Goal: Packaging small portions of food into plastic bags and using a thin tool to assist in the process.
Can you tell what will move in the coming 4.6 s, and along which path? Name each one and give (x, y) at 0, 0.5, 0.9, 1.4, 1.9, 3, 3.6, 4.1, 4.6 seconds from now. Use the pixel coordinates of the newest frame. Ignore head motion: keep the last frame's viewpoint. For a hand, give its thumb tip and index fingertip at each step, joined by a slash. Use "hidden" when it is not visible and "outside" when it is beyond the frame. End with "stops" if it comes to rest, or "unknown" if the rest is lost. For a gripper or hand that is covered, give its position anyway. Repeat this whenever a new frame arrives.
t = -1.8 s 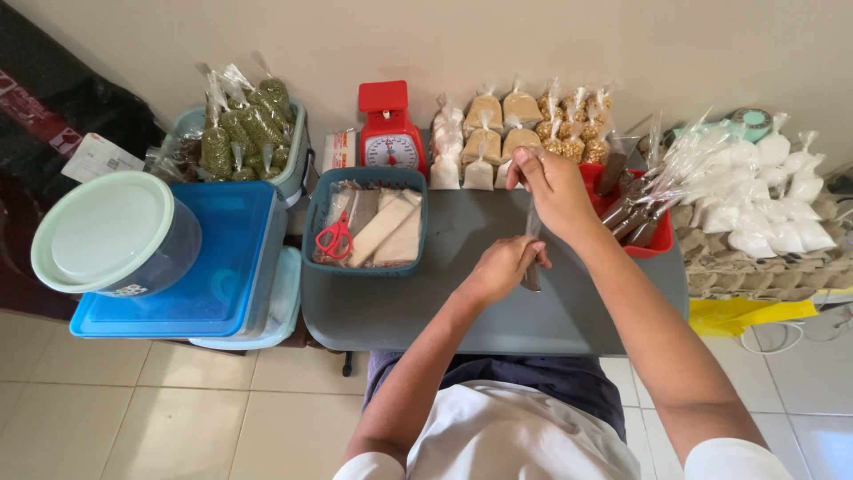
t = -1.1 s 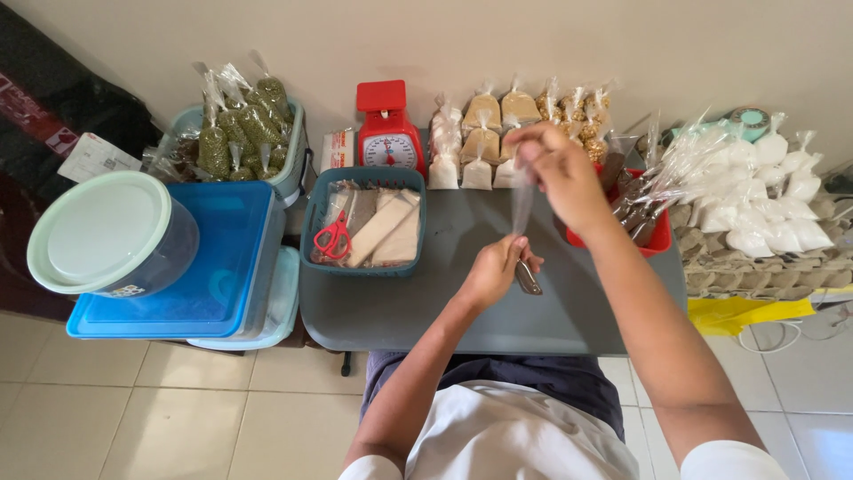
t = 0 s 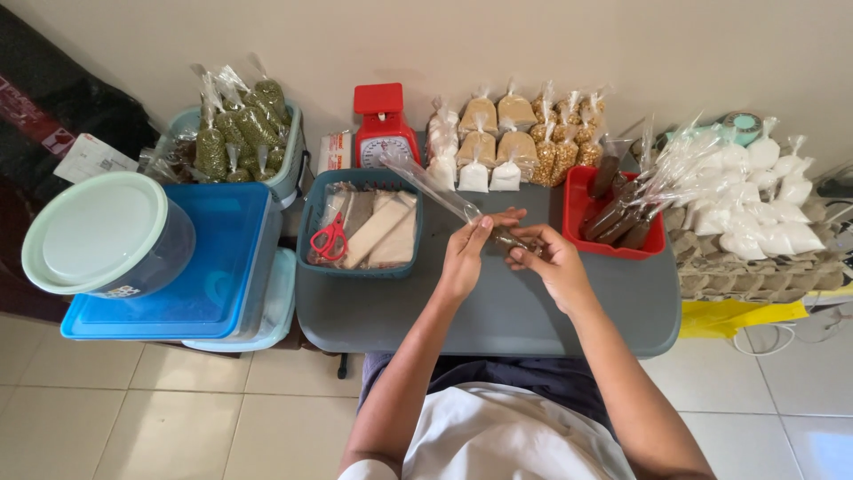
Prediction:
clear plastic bag of brown filling: (508, 239) (504, 236) (504, 239) (509, 238) (504, 239) (515, 249) (515, 255) (513, 252) (505, 259)
left hand: (490, 217)/(518, 223) (492, 219)/(514, 210) (483, 218)/(500, 205) (490, 219)/(509, 201) (488, 217)/(506, 206) (498, 226)/(519, 212) stops
right hand: (513, 253)/(514, 232) (513, 249)/(518, 245) (538, 241)/(544, 229) (515, 254)/(526, 236) (514, 255)/(520, 248) (510, 266)/(526, 248) (529, 247)/(509, 261) (512, 258)/(523, 254) (512, 261)/(518, 249)

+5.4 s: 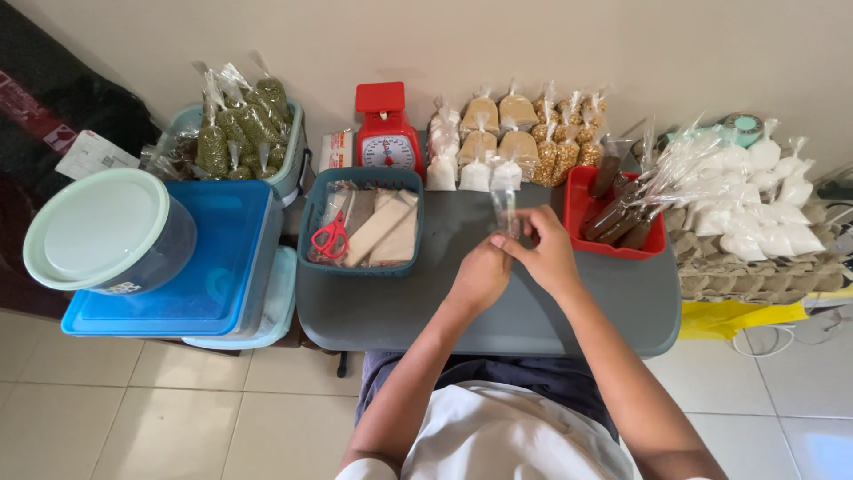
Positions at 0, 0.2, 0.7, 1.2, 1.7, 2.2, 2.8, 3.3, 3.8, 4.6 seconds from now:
clear plastic bag of brown filling: (507, 247) (508, 245) (494, 248) (499, 231) (529, 234) (530, 243) (543, 265) (498, 297) (497, 245) (507, 235)
left hand: (509, 248)/(513, 242) (513, 250)/(515, 232) (510, 243)/(518, 240) (482, 219)/(491, 225) (506, 236)/(507, 233) (518, 258)/(504, 267) (524, 283)/(511, 288) (511, 279)/(506, 280) (496, 236)/(495, 246) (476, 229)/(501, 223)
right hand: (494, 240)/(511, 215) (506, 218)/(504, 214) (550, 185)/(553, 174) (500, 248)/(496, 238) (501, 260)/(505, 245) (523, 242)/(518, 244) (539, 245)/(536, 245) (532, 248)/(528, 250) (505, 236)/(502, 232) (503, 235)/(509, 228)

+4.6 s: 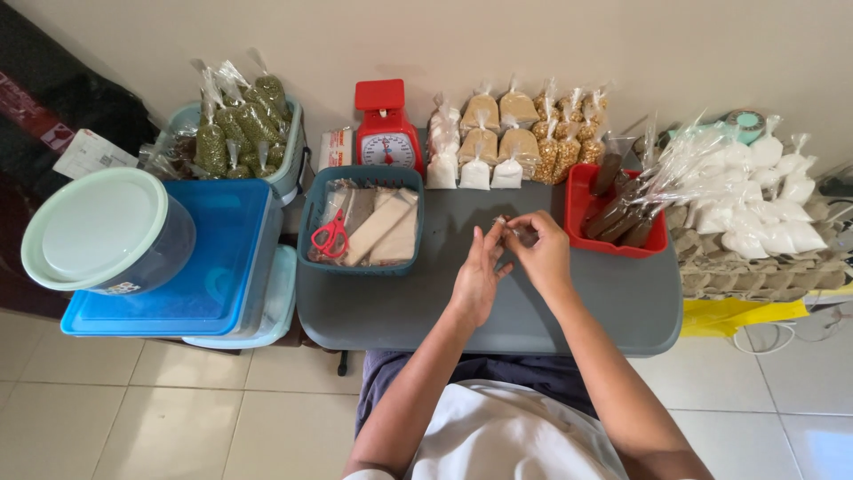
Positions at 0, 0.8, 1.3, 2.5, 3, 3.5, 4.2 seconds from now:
clear plastic bag of brown filling: (508, 233) (507, 254) (511, 248) (520, 267) (526, 272) (532, 281) (529, 236)
left hand: (477, 228)/(502, 222) (505, 246)/(502, 246) (504, 254)/(499, 240) (486, 224)/(483, 222) (472, 207)/(470, 212) (467, 197)/(466, 212) (479, 230)/(468, 208)
right hand: (504, 234)/(510, 227) (516, 240)/(519, 239) (518, 238)/(507, 229) (510, 254)/(505, 263) (513, 255)/(509, 268) (516, 261)/(511, 278) (530, 224)/(528, 221)

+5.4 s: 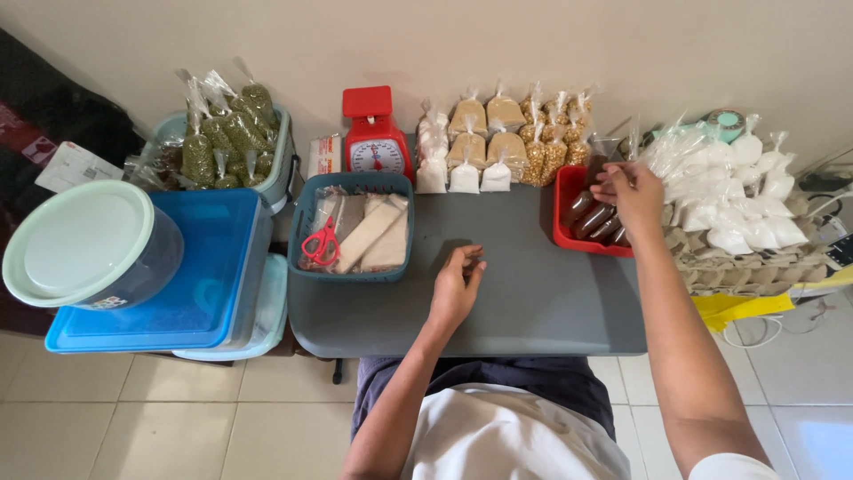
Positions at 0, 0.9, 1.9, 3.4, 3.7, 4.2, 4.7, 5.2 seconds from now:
clear plastic bag of brown filling: (596, 168) (597, 167) (489, 238) (490, 229) (492, 256) (502, 267) (484, 242) (489, 247)
left hand: (483, 266)/(478, 251) (483, 268)/(478, 252) (490, 258)/(468, 227) (510, 230)/(509, 229) (503, 237)/(509, 248) (515, 242)/(520, 256) (463, 204)/(478, 222) (465, 206)/(480, 228)
right hand: (616, 168)/(607, 167) (596, 142)/(624, 125) (490, 214)/(493, 195) (483, 202)/(478, 196) (507, 186)/(503, 173) (493, 179)/(487, 169) (564, 185)/(505, 200) (503, 241)/(486, 253)

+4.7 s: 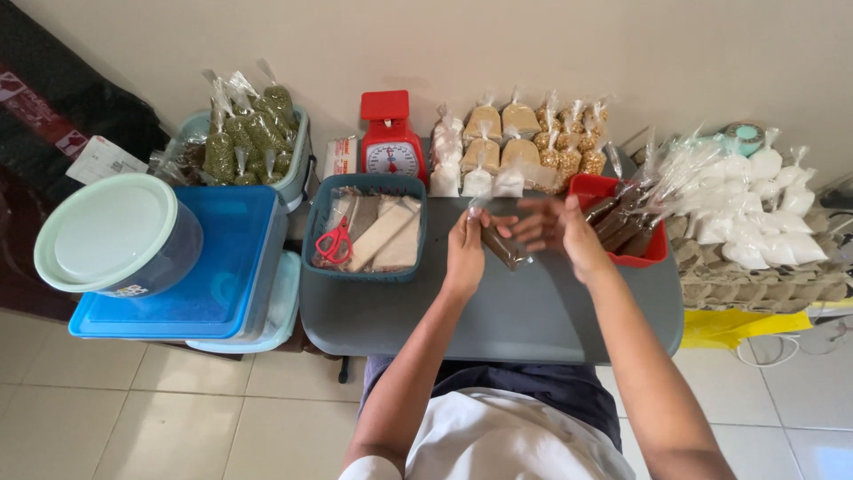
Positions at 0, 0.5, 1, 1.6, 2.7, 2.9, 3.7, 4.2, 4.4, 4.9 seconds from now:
left hand: (477, 208)/(491, 226) (479, 209)/(493, 232) (493, 212)/(508, 238) (492, 216)/(518, 216) (490, 212)/(513, 217) (495, 214)/(517, 214) (497, 224)/(507, 217) (492, 226)/(512, 216) (495, 237)/(511, 228) (505, 251)/(510, 240)
right hand: (578, 192)/(518, 206) (515, 246)/(498, 258) (515, 251)/(500, 247) (510, 246)/(515, 252) (545, 228)/(519, 229) (520, 249)/(508, 250) (517, 252)/(512, 248) (495, 274)/(495, 257) (554, 245)/(546, 229) (528, 263)/(525, 256)

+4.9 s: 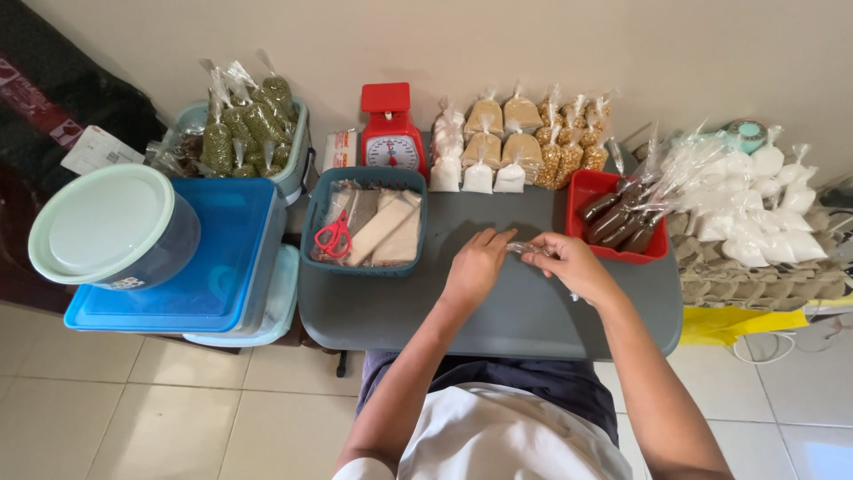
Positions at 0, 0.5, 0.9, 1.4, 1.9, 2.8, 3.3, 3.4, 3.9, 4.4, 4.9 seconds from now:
clear plastic bag of brown filling: (508, 247) (502, 242) (522, 217) (534, 290) (507, 254) (516, 214) (515, 209) (517, 212) (517, 210) (522, 232) (522, 243)
left hand: (506, 247)/(511, 236) (505, 245)/(518, 244) (508, 224)/(508, 214) (528, 267)/(526, 266) (512, 256)/(505, 254) (495, 227)/(501, 230) (498, 226)/(507, 223) (495, 229)/(508, 222) (508, 231)/(515, 225) (527, 246)/(512, 240) (522, 251)/(509, 241)
right hand: (529, 259)/(525, 252) (541, 244)/(540, 239) (509, 250)/(507, 249) (523, 256)/(526, 260) (516, 244)/(511, 242) (504, 233)/(502, 229) (509, 231)/(511, 225) (511, 229)/(513, 225) (525, 227)/(527, 223) (530, 230)/(530, 232) (529, 237)/(532, 236)

